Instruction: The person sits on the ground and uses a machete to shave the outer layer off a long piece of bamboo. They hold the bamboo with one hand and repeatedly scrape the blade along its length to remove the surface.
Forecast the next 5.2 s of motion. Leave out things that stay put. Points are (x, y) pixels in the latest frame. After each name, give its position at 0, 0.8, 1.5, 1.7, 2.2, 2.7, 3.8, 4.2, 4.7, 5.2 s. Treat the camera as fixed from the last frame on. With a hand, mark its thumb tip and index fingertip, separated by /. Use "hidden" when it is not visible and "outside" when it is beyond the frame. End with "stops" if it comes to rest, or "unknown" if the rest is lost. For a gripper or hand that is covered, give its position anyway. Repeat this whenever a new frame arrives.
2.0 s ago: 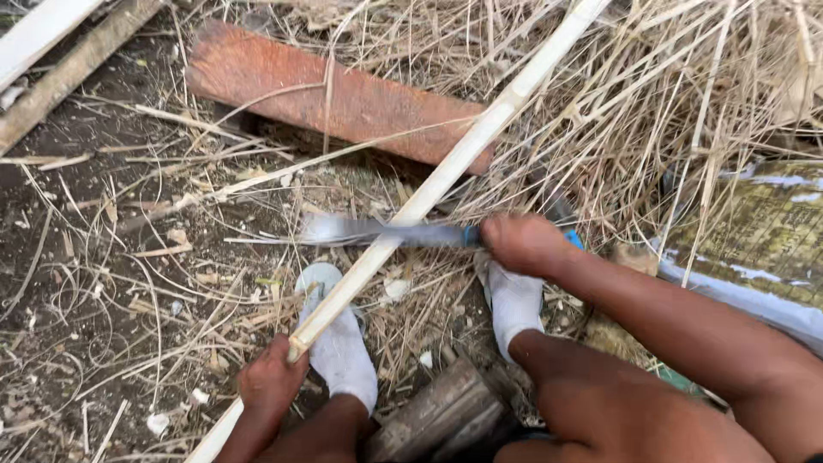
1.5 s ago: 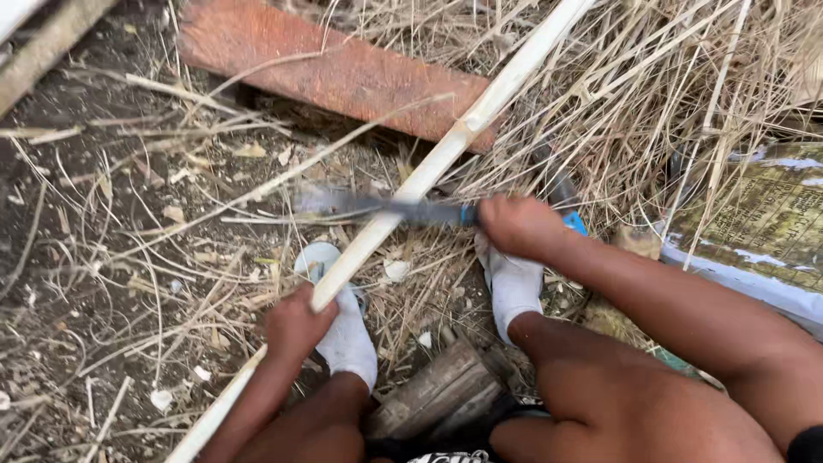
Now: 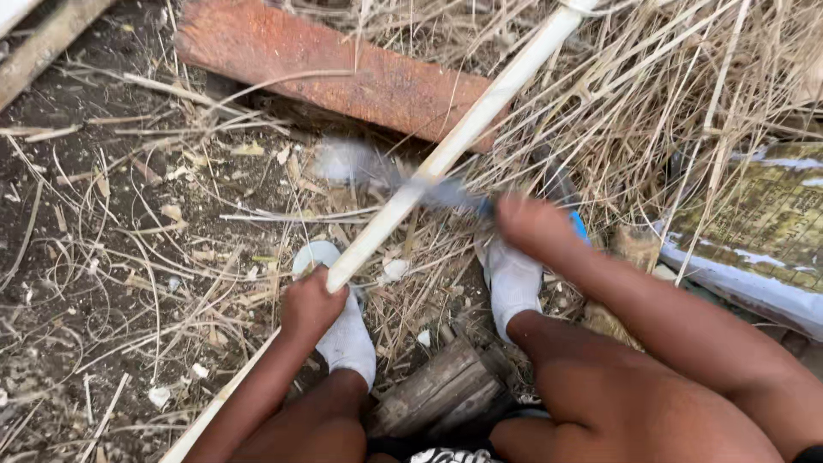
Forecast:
machete with black and blue handle: (444, 190) (577, 57) (416, 263) (480, 121) (621, 48) (462, 153) (414, 263) (450, 182) (451, 216) (473, 151)
left hand: (346, 283)/(328, 276) (272, 382)/(258, 371) (334, 292)/(317, 289) (325, 303)/(308, 299) (265, 379)/(257, 373) (338, 281)/(324, 288) (327, 298)/(308, 291) (300, 334)/(283, 337) (317, 303)/(314, 290) (296, 339)/(295, 324)
right hand: (497, 219)/(510, 210) (595, 132)/(604, 124) (486, 244)/(489, 225) (509, 201)/(534, 199) (634, 103)/(654, 111) (497, 204)/(525, 202) (485, 238)/(496, 228) (513, 214)/(534, 215) (506, 233)/(520, 223) (519, 206)/(542, 195)

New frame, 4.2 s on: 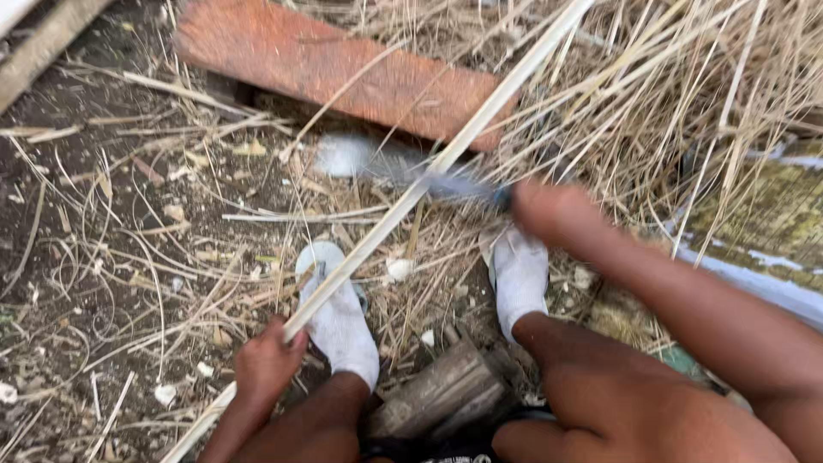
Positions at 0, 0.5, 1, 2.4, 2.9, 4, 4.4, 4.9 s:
machete with black and blue handle: (450, 184) (451, 218) (474, 152) (499, 132) (574, 94) (486, 145) (502, 118) (453, 167)
long split bamboo strip: (390, 221) (382, 226) (394, 220) (386, 224) (379, 230) (364, 234) (358, 245) (365, 241)
left hand: (299, 337)/(282, 340) (316, 306)/(313, 293) (294, 342)/(293, 326) (281, 352)/(257, 350) (281, 351)/(260, 346) (326, 308)/(297, 276) (336, 301)/(318, 275) (298, 325)/(279, 327)
right hand: (514, 216)/(535, 217) (507, 236)/(521, 225) (520, 208)/(543, 197) (535, 184)/(545, 185) (542, 166)/(550, 164) (515, 221)/(525, 215) (509, 199)/(522, 198) (510, 208)/(514, 199)

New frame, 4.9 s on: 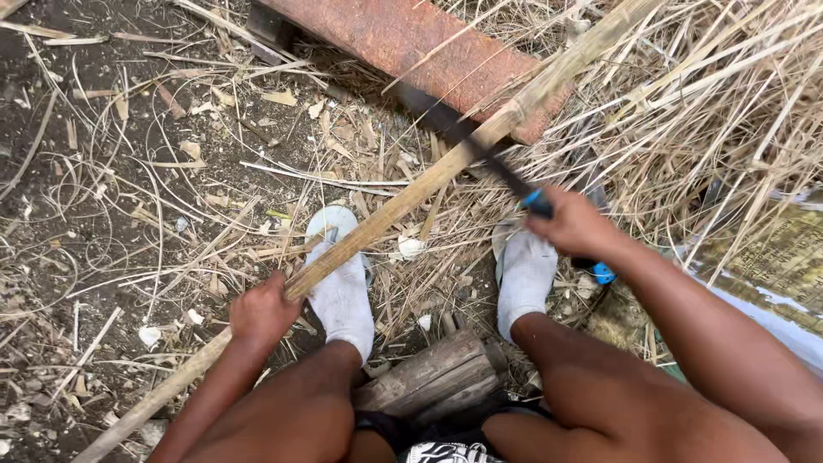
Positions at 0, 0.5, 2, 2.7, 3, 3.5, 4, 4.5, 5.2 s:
machete with black and blue handle: (491, 161) (530, 138) (623, 87) (575, 114) (490, 160) (442, 224) (524, 141) (541, 122) (519, 134)
long split bamboo strip: (382, 219) (390, 219) (359, 206) (362, 206) (358, 203) (380, 203) (388, 203) (399, 187) (398, 167)
left hand: (300, 292)/(280, 291) (306, 294)/(291, 283) (299, 279)/(277, 269) (312, 260)/(294, 259) (319, 246)/(304, 249) (322, 268)/(310, 264) (320, 282)/(310, 267) (395, 219)/(383, 172) (322, 242)/(313, 232)
right hand: (542, 213)/(547, 205) (546, 203)/(551, 194) (566, 173)/(575, 167) (541, 201)/(552, 199) (518, 234)/(522, 225) (512, 254)/(520, 240) (539, 214)/(552, 213) (540, 199)/(555, 201) (534, 210)/(545, 207)

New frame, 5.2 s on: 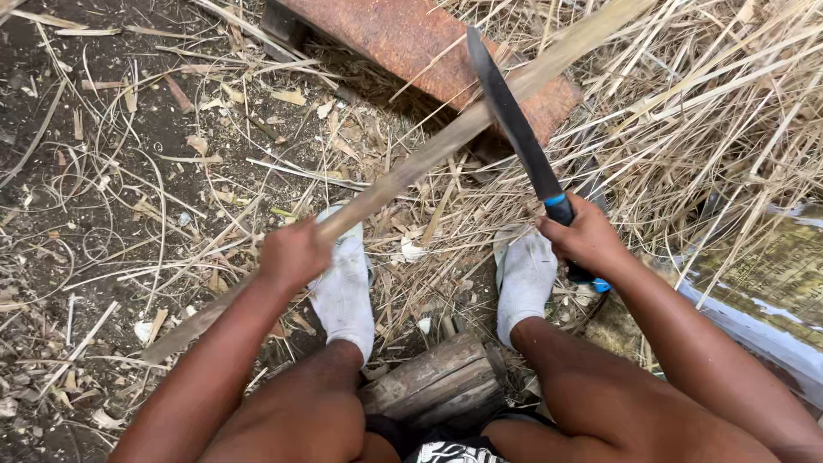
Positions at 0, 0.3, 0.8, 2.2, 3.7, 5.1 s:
machete with black and blue handle: (529, 148) (535, 155) (597, 115) (513, 147) (711, 108) (617, 152)
long split bamboo strip: (405, 174) (436, 186) (431, 179) (435, 168) (488, 129) (571, 94)
left hand: (325, 246)/(316, 234) (329, 279)/(318, 262) (291, 278)/(279, 289) (310, 274)/(300, 279) (329, 223)/(326, 215) (274, 247)/(258, 241)
right hand: (540, 224)/(551, 222) (551, 222)/(563, 219) (570, 197)/(576, 197) (564, 211)/(567, 201) (642, 189)/(653, 191) (583, 236)/(596, 234)

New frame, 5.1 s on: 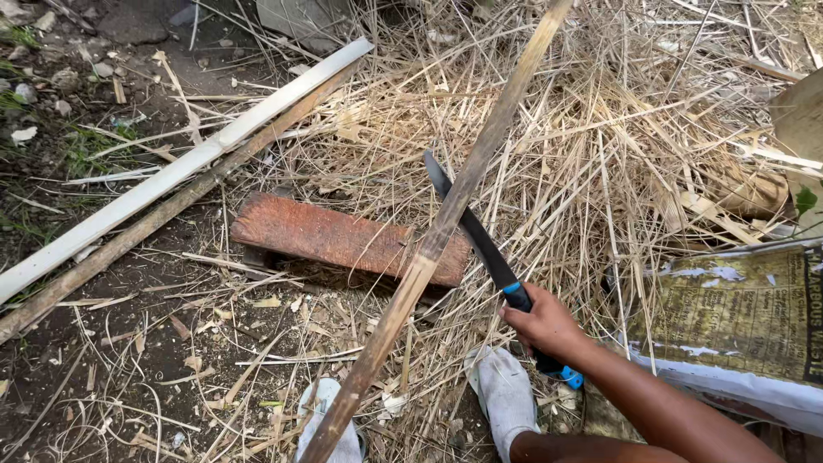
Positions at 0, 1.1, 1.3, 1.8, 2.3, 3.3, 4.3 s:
machete with black and blue handle: (486, 247) (454, 251) (448, 267) (425, 269) (434, 284) (414, 302) (464, 218)
long split bamboo strip: (174, 208) (174, 208) (174, 208) (174, 208) (174, 208) (306, 219) (419, 236)
left hand: (252, 424)/(239, 428) (303, 321)/(300, 311) (268, 314)/(268, 311) (205, 274)/(210, 270) (154, 253)/(132, 234) (372, 224)/(333, 164) (304, 356)/(251, 299)
right hand: (498, 313)/(510, 309) (486, 291)/(487, 278) (475, 308)/(481, 298) (456, 300)/(464, 282) (470, 320)/(482, 306) (443, 320)/(452, 314) (473, 256)/(479, 258)

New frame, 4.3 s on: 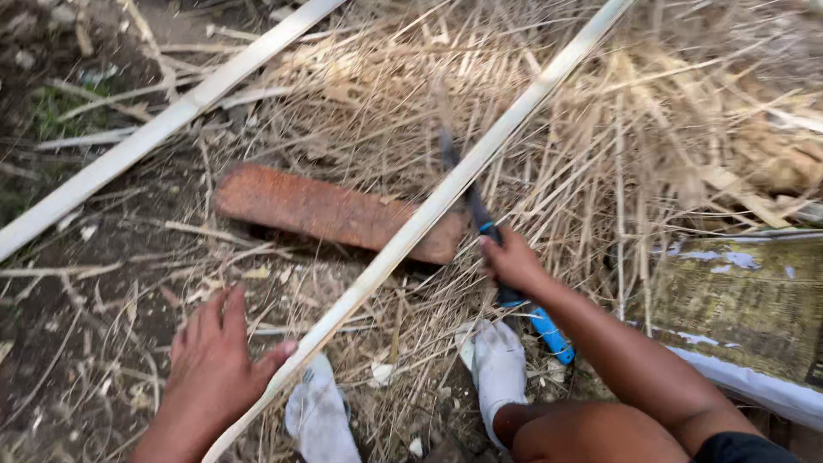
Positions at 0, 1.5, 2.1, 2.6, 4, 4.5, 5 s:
machete with black and blue handle: (472, 199) (425, 285) (424, 213) (454, 200) (493, 173) (452, 186) (414, 264)
long split bamboo strip: (418, 225) (309, 215) (336, 231) (389, 244) (388, 252) (384, 232) (393, 245)
left hand: (291, 347)/(236, 285) (253, 291)/(250, 302) (298, 346)/(254, 314) (281, 411)/(272, 418) (266, 455)/(265, 445) (373, 311)/(345, 278) (285, 423)/(278, 407)
right hand: (478, 241)/(486, 243) (462, 306)/(465, 279) (463, 257)/(478, 245) (480, 243)/(497, 234) (499, 220)/(517, 222) (476, 243)/(495, 240) (466, 269)/(479, 262)

